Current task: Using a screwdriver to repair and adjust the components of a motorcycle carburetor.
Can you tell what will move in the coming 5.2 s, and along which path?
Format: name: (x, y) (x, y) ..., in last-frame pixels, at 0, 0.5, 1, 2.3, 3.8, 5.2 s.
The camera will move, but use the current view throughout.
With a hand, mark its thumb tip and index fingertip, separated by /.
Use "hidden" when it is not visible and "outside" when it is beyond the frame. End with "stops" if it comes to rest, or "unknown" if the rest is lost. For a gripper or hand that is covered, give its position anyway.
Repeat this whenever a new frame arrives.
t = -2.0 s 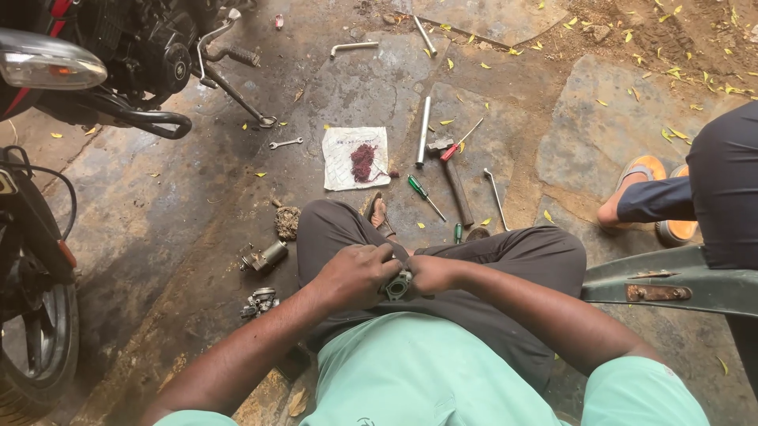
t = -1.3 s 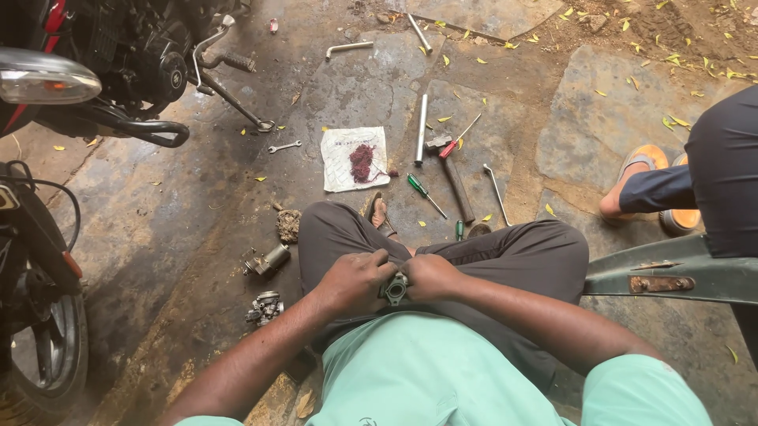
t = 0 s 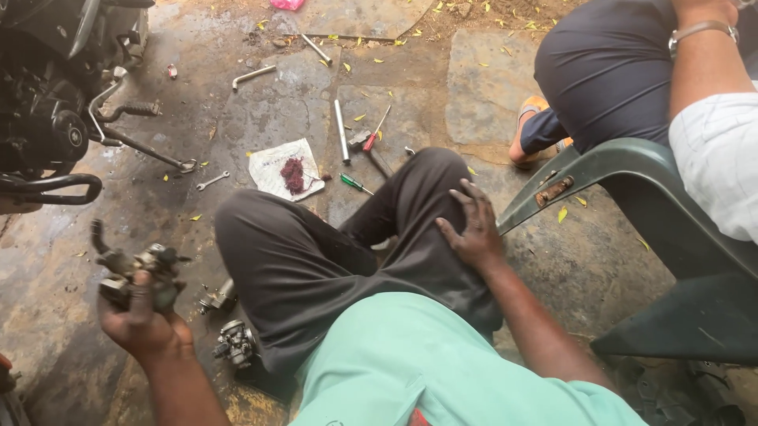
metal motorcycle carburetor: (142, 277) (138, 290) (129, 202) (288, 78) (338, 110) (295, 69)
left hand: (146, 271)/(125, 264) (146, 297)/(123, 304) (118, 210)/(94, 188) (271, 65)/(284, 72) (327, 90)/(343, 100) (271, 51)/(313, 52)
right hand: (439, 221)/(454, 190) (414, 239)/(424, 208) (412, 153)/(413, 126) (389, 96)/(379, 87) (375, 154)/(373, 137) (349, 72)/(353, 19)

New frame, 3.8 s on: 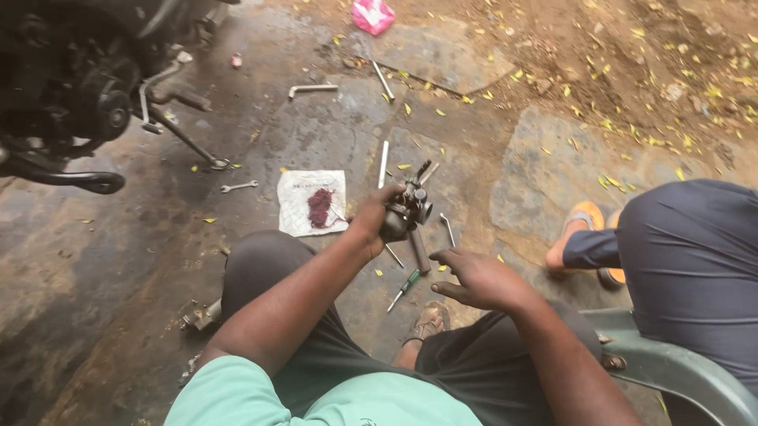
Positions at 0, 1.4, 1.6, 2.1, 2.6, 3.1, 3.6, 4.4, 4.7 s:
metal motorcycle carburetor: (406, 209) (376, 165) (347, 144) (328, 137) (332, 117) (345, 113) (339, 111) (338, 132) (340, 144)
green-handled screwdriver with black collar: (406, 286) (406, 286) (406, 286) (406, 286) (406, 286) (406, 286) (402, 279) (366, 220) (389, 148)
left hand: (402, 187)/(414, 198) (357, 137)/(401, 148) (329, 119)/(375, 121) (304, 118)/(347, 121) (303, 101)/(342, 107) (318, 91)/(358, 100) (319, 95)/(354, 103) (309, 115)/(345, 117) (312, 119)/(346, 121)
right hand: (434, 288)/(435, 257) (434, 185)/(458, 128) (434, 180)/(443, 150) (425, 266)/(432, 253) (423, 243)/(432, 233) (393, 270)/(398, 265) (390, 290)/(392, 291) (371, 231)/(371, 232) (401, 170)/(391, 177)

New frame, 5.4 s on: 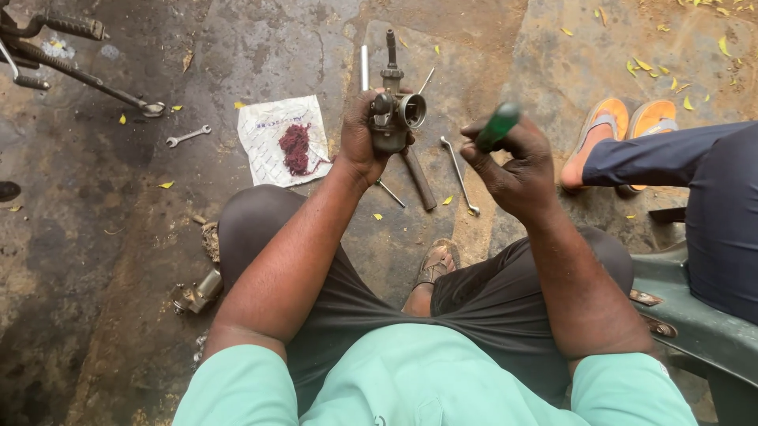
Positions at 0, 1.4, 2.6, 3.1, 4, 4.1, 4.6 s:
metal motorcycle carburetor: (393, 116) (410, 141) (417, 141) (417, 145) (414, 141) (411, 140) (417, 151)
green-handled screwdriver with black collar: (493, 133) (486, 181) (540, 152) (577, 146) (571, 154) (576, 156) (601, 160)
left hand: (372, 87)/(405, 93) (393, 101)/(437, 105) (396, 103)/(443, 120) (404, 107)/(449, 123) (398, 108)/(436, 120) (395, 108)/(434, 117) (404, 113)/(441, 125)
right hand: (462, 150)/(469, 136) (446, 172)/(452, 163) (443, 162)/(445, 149) (448, 188)/(462, 159) (440, 175)/(443, 165) (435, 175)/(438, 163) (452, 177)/(453, 173)

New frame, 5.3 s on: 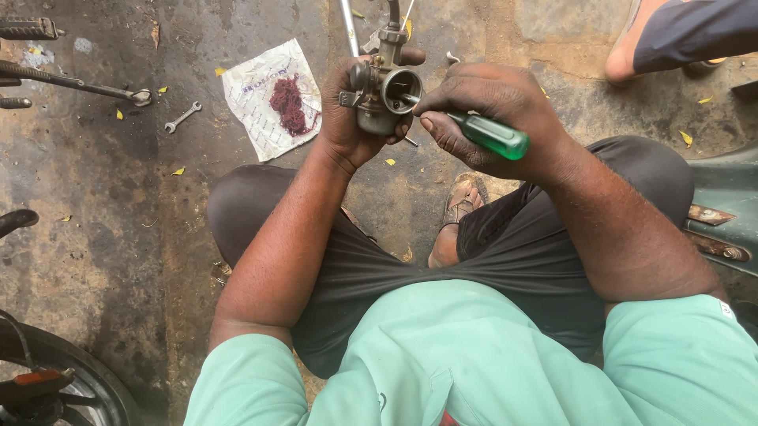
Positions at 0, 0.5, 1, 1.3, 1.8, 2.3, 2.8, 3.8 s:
metal motorcycle carburetor: (385, 92) (385, 87) (384, 92) (389, 94) (379, 78) (383, 91) (385, 90) (389, 93)
green-handled screwdriver with black collar: (471, 125) (449, 142) (457, 140) (476, 125) (452, 136) (466, 129) (469, 131) (480, 122)
left hand: (356, 52)/(416, 55) (352, 48)/(411, 56) (349, 46)/(398, 53) (365, 56)/(417, 63) (347, 44)/(402, 49) (352, 49)/(402, 53) (355, 49)/(415, 59) (361, 54)/(407, 56)
right hand: (425, 127)/(424, 112) (407, 133)/(413, 117) (414, 132)/(418, 119) (427, 122)/(432, 115) (408, 131)/(411, 113) (421, 122)/(424, 116) (421, 128)/(428, 119) (433, 111)/(440, 109)

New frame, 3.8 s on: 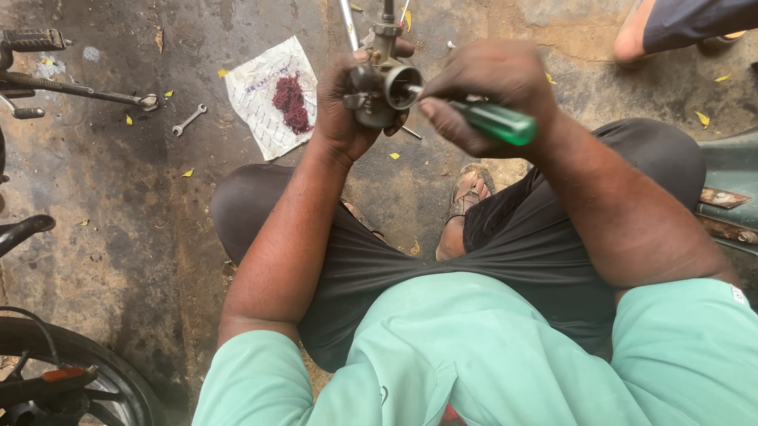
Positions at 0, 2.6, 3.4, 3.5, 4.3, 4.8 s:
metal motorcycle carburetor: (384, 88) hidden (349, 69) (350, 69) (366, 53) (364, 54)
green-handled screwdriver with black collar: (473, 112) (477, 54) (467, 69) (443, 90) (428, 91) (421, 99)
right hand: (425, 103)/(432, 101) (463, 57)/(480, 34) (427, 85)/(438, 57) (411, 101)/(422, 69) (388, 89)/(386, 75) (382, 92)/(384, 71)

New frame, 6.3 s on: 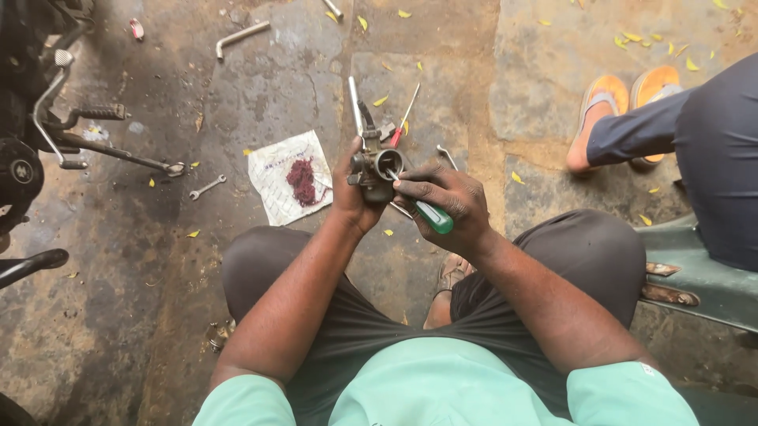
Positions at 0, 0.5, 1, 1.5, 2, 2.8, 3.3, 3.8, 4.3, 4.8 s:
green-handled screwdriver with black collar: (423, 206) (431, 196) (445, 182) (449, 180) (442, 184) (448, 176) (427, 192) (414, 205) (421, 194) (441, 185)
right hand: (395, 202)/(395, 185) (402, 197)/(404, 182) (416, 189)/(417, 175) (421, 188)/(423, 173) (416, 189)/(416, 176) (419, 185)/(419, 169) (399, 200)/(396, 185) (385, 205)/(384, 190) (395, 196)/(395, 180) (416, 190)/(414, 175)

